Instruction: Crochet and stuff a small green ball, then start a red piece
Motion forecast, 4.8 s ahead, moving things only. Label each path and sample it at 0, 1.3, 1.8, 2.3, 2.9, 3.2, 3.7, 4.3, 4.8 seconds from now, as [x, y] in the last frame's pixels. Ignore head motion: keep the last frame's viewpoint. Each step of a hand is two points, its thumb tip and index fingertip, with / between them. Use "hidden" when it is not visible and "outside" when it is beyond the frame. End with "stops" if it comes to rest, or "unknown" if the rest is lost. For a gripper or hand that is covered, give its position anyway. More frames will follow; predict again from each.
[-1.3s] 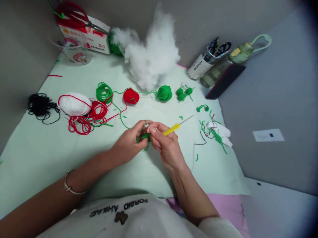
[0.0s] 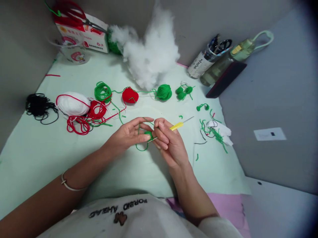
yellow-handled crochet hook: [174, 127] [166, 145] [178, 131] [177, 134] [189, 132] [178, 140] [183, 136] [185, 132] [187, 121]
small green crocheted ball: [148, 136] [139, 132] [159, 136] [157, 148] [163, 126] [156, 127] [154, 127] [151, 131] [149, 131]
left hand: [152, 136]/[153, 123] [148, 129]/[143, 115] [88, 94]/[103, 99] [115, 91]/[118, 118] [151, 125]/[147, 124] [157, 133]/[152, 104] [157, 134]/[150, 106] [154, 137]/[151, 109] [150, 136]/[152, 112]
right hand: [157, 121]/[156, 128] [144, 136]/[139, 132] [158, 130]/[156, 130] [157, 139]/[151, 142] [169, 122]/[161, 117] [160, 127]/[153, 117] [165, 127]/[161, 119] [166, 127]/[161, 124] [174, 121]/[165, 126]

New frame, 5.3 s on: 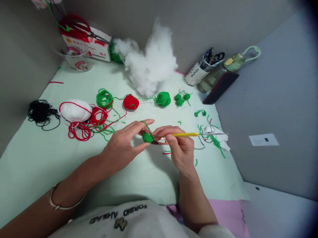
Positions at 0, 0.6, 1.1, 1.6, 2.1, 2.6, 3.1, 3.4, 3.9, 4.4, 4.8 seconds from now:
yellow-handled crochet hook: [184, 135] [168, 170] [178, 157] [188, 144] [178, 150] [177, 141] [185, 137] [183, 134] [183, 134] [185, 134] [161, 168]
small green crocheted ball: [148, 138] [154, 136] [149, 141] [143, 141] [149, 142] [150, 140] [145, 140] [148, 142] [147, 139] [146, 139] [150, 138]
left hand: [147, 141]/[155, 129] [152, 135]/[151, 120] [153, 135]/[156, 122] [147, 140]/[150, 119] [152, 137]/[153, 120] [154, 140]/[149, 119] [145, 134]/[155, 124] [149, 137]/[157, 126] [152, 144]/[151, 118] [152, 143]/[151, 120] [152, 138]/[153, 122]
right hand: [167, 135]/[159, 138] [156, 146]/[148, 143] unknown

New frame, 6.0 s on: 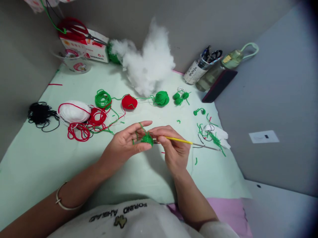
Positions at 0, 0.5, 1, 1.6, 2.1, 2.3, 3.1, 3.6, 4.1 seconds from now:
yellow-handled crochet hook: [179, 140] [180, 129] [178, 145] [185, 137] [182, 133] [181, 136] [162, 167] [186, 143] [180, 130]
left hand: [153, 144]/[151, 123] [152, 146]/[152, 123] [149, 143]/[150, 124] [152, 144]/[150, 135] [152, 143]/[153, 130] [151, 143]/[152, 131] [149, 136]/[153, 124] [146, 136]/[150, 120] [145, 134]/[154, 127]
right hand: [160, 136]/[154, 135] [168, 130]/[160, 135] [158, 142]/[149, 141] [165, 136]/[157, 138] [167, 134]/[158, 137] [163, 136]/[155, 139] [152, 145]/[144, 141] [167, 138]/[161, 136] [170, 132]/[163, 133]

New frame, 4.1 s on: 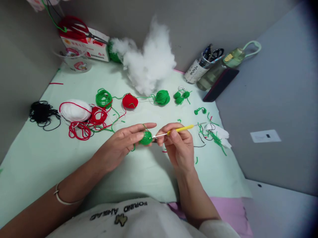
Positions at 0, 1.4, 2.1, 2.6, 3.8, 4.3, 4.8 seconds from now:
yellow-handled crochet hook: [181, 129] [182, 126] [170, 165] [185, 142] [181, 128] [181, 138] [182, 129]
left hand: [146, 132]/[155, 125] [152, 145]/[153, 123] [150, 138]/[148, 121] [146, 135]/[151, 121] [142, 130]/[154, 126] [151, 144]/[151, 124] [150, 144]/[152, 127]
right hand: [171, 131]/[163, 132] [170, 129]/[163, 134] [154, 144]/[145, 141] [165, 136]/[159, 133] [172, 127]/[165, 131] [163, 135]/[156, 135] [169, 130]/[161, 135]

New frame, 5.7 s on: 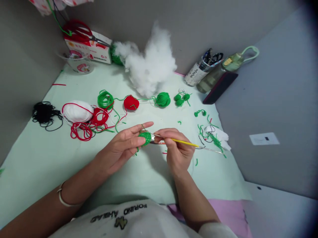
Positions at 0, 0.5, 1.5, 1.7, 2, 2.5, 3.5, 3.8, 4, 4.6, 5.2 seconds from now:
yellow-handled crochet hook: [184, 142] [183, 132] [181, 138] [180, 135] [177, 130] [179, 139] [167, 167] [174, 167] [182, 152] [181, 130] [179, 138]
small green crocheted ball: [145, 138] [141, 140] [148, 139] [149, 142] [146, 143] [145, 141] [146, 136] [146, 142] [144, 140] [146, 143] [149, 143]
left hand: [147, 138]/[153, 123] [143, 130]/[156, 129] [153, 145]/[152, 118] [153, 147]/[154, 127] [152, 146]/[153, 128] [150, 146]/[151, 128] [149, 140]/[147, 128] [149, 139]/[155, 126] [146, 140]/[151, 122] [145, 138]/[156, 127] [153, 142]/[151, 121]
right hand: [166, 137]/[160, 135] [171, 131]/[164, 134] [165, 135]/[159, 134] [164, 134]/[160, 134] [165, 132]/[159, 134] [162, 139]/[154, 139] [155, 147]/[145, 143] [155, 148]/[151, 145] [161, 143]/[158, 140] [171, 132]/[164, 132] [161, 138]/[156, 136]

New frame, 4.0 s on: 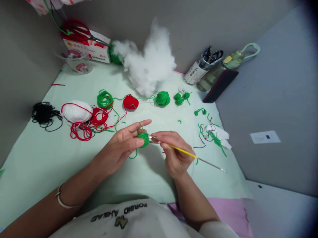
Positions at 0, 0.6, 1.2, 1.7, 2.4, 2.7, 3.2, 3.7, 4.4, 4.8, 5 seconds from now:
yellow-handled crochet hook: [182, 151] [180, 129] [179, 137] [181, 130] [171, 162] [167, 173] [184, 140] [185, 132] [182, 133] [178, 153] [182, 144]
left hand: [146, 139]/[151, 121] [145, 137]/[155, 127] [152, 141]/[151, 121] [153, 145]/[151, 121] [149, 140]/[149, 122] [152, 138]/[156, 127] [143, 135]/[151, 123] [147, 136]/[156, 128] [151, 142]/[145, 116] [151, 143]/[143, 111] [151, 141]/[144, 111]
right hand: [161, 143]/[157, 139] [170, 131]/[163, 132] [161, 137]/[155, 135] [169, 130]/[162, 133] [154, 145]/[145, 142] [154, 148]/[147, 143] [166, 138]/[159, 137] [171, 133]/[163, 135] [167, 134]/[159, 134] [155, 144]/[150, 140] [162, 140]/[154, 138]

